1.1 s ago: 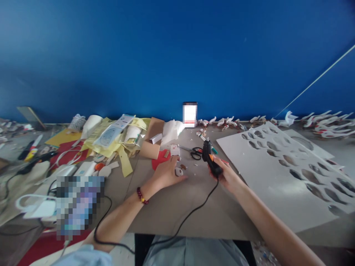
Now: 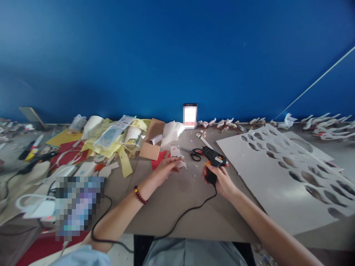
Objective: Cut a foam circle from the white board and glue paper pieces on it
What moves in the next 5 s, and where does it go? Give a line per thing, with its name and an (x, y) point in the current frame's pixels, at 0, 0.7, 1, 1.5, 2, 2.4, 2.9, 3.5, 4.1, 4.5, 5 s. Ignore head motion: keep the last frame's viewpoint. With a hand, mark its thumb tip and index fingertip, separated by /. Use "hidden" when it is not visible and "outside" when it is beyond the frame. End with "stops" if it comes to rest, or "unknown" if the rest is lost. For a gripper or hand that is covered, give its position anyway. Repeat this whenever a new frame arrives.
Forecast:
black hot glue gun: (214, 160) (210, 167) (208, 171) (205, 173) (205, 173) (205, 174) (205, 174) (209, 164) (197, 179) (198, 181) (199, 183)
small white foam bird figure: (181, 163) (181, 161) (181, 163) (182, 165) (183, 165) (183, 165) (183, 165) (175, 156) stops
left hand: (182, 161)/(184, 161) (185, 164)/(185, 165) (186, 166)/(184, 169) (188, 168)/(184, 171) (188, 168)/(184, 172) (188, 169)/(184, 172) (188, 169)/(184, 172) (177, 156)/(176, 158) (174, 153)/(174, 155) (175, 155)/(173, 153) (173, 154)/(170, 151)
right hand: (208, 166)/(209, 169) (204, 170)/(203, 173) (200, 174)/(204, 181) (199, 179)/(202, 184) (199, 179)/(204, 186) (199, 178)/(204, 186) (199, 178)/(204, 186) (208, 161)/(208, 175) (198, 171)/(206, 187) (199, 174)/(208, 185) (194, 170)/(193, 171)

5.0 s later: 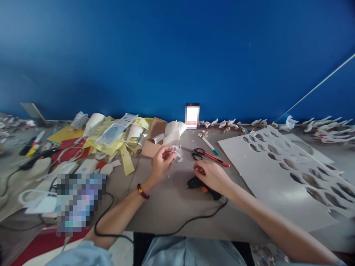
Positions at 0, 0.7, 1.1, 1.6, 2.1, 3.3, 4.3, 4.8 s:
left hand: (176, 153)/(172, 150) (175, 153)/(174, 151) (176, 154)/(176, 152) (179, 156)/(178, 154) (180, 157)/(179, 156) (179, 158)/(174, 158) (180, 158)/(176, 158) (180, 157)/(176, 156)
right hand: (196, 170)/(195, 170) (182, 160)/(181, 163) (189, 152)/(187, 152) (184, 155)/(185, 153) (183, 156)/(184, 155) stops

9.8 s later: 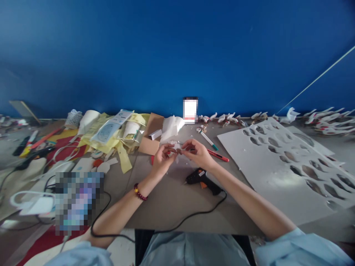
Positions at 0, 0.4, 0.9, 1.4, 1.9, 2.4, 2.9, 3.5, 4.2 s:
left hand: (178, 153)/(173, 147) (179, 153)/(174, 148) (177, 154)/(172, 148) (179, 155)/(176, 150) (177, 157)/(179, 154) stops
right hand: (181, 152)/(183, 148) (187, 145)/(190, 145) (193, 138)/(193, 139) (203, 130)/(208, 141) (219, 126)/(219, 125) (191, 152)/(192, 150) (188, 154)/(191, 153) (193, 148)/(196, 144) (203, 136)/(198, 134)

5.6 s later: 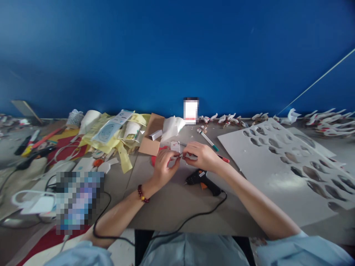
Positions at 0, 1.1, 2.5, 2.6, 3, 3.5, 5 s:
small white foam bird figure: (181, 156) (175, 151) (177, 149) (177, 149) (177, 148) (182, 154) (217, 121)
left hand: (178, 157)/(179, 156) (176, 153)/(171, 147) (180, 156)/(176, 146) (180, 155)/(175, 145) (177, 152)/(172, 149) (179, 156)/(179, 152) (178, 157)/(179, 152)
right hand: (186, 157)/(184, 158) (185, 150)/(189, 149) (182, 157)/(179, 150) (181, 156)/(179, 150) (181, 153)/(182, 147) (185, 155)/(178, 149) (216, 120)/(216, 121)

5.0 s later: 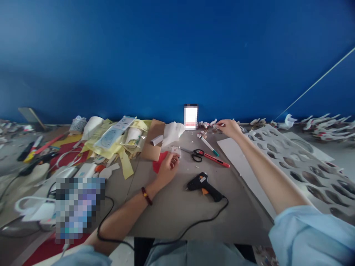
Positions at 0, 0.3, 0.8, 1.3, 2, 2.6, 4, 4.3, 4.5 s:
small white paper scrap: (175, 150) (175, 150) (175, 150) (175, 150) (176, 152) (182, 152) (157, 140) stops
left hand: (179, 162)/(180, 157) (179, 162)/(181, 157) (178, 162)/(180, 157) (178, 160)/(179, 158) (174, 157)/(176, 154) (176, 155)/(177, 155) (161, 169)/(164, 160) (160, 171)/(162, 161) (161, 174)/(164, 163)
right hand: (216, 126)/(216, 126) (214, 126)/(213, 126) (217, 126)/(214, 123) (216, 127)/(219, 129) (225, 171)/(221, 165) (263, 189)/(265, 177) unknown

